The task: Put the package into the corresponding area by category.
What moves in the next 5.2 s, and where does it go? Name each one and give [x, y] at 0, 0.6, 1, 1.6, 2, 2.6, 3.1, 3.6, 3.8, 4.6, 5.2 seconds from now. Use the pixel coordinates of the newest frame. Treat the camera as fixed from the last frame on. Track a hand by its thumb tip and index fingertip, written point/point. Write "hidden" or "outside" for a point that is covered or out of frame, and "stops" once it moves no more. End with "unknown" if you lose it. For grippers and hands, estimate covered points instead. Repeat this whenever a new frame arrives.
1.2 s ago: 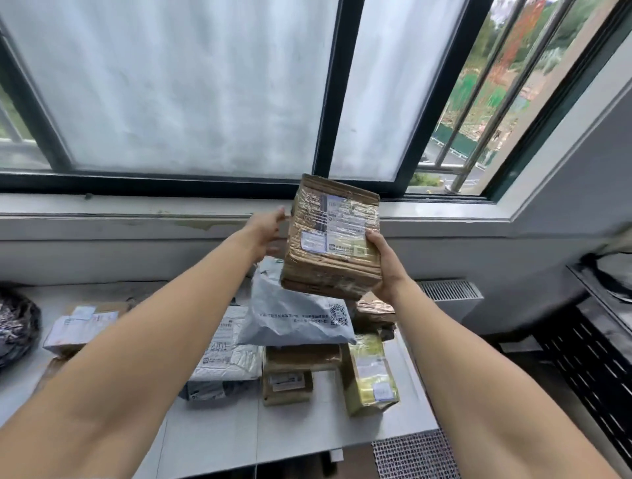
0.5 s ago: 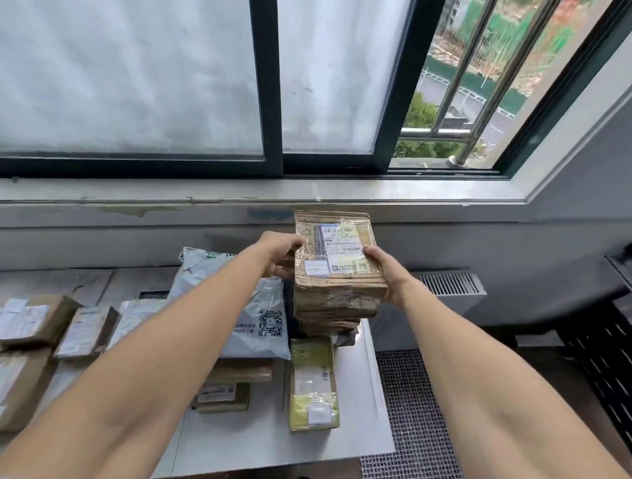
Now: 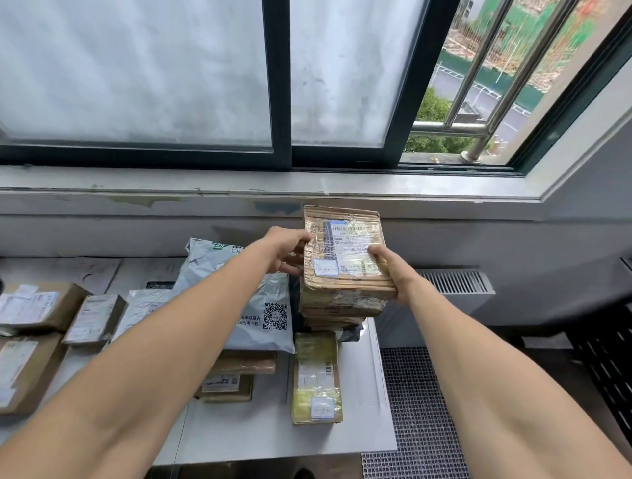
round black plastic parcel: outside outside outside outside outside outside outside outside outside [84, 259] [198, 247]
left hand: [311, 239]/[312, 246] [288, 214]/[286, 224] [215, 221]/[201, 205] outside outside outside outside outside outside outside/[22, 249] [110, 219]/[114, 232]
right hand: [366, 248]/[358, 262] [382, 229]/[394, 227] [250, 213]/[267, 199] outside outside outside outside outside outside [53, 239]/[80, 236] [188, 220]/[236, 208]

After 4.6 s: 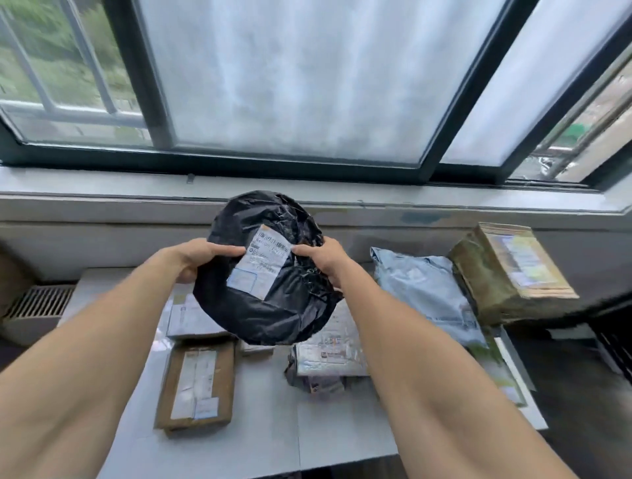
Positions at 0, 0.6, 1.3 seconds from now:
round black plastic parcel: [267, 269] [390, 256] [426, 292]
left hand: [248, 256]/[246, 260] [365, 233]/[367, 244] [414, 265]/[406, 265]
right hand: [289, 250]/[299, 247] [424, 233]/[451, 222] [491, 296]/[491, 287]

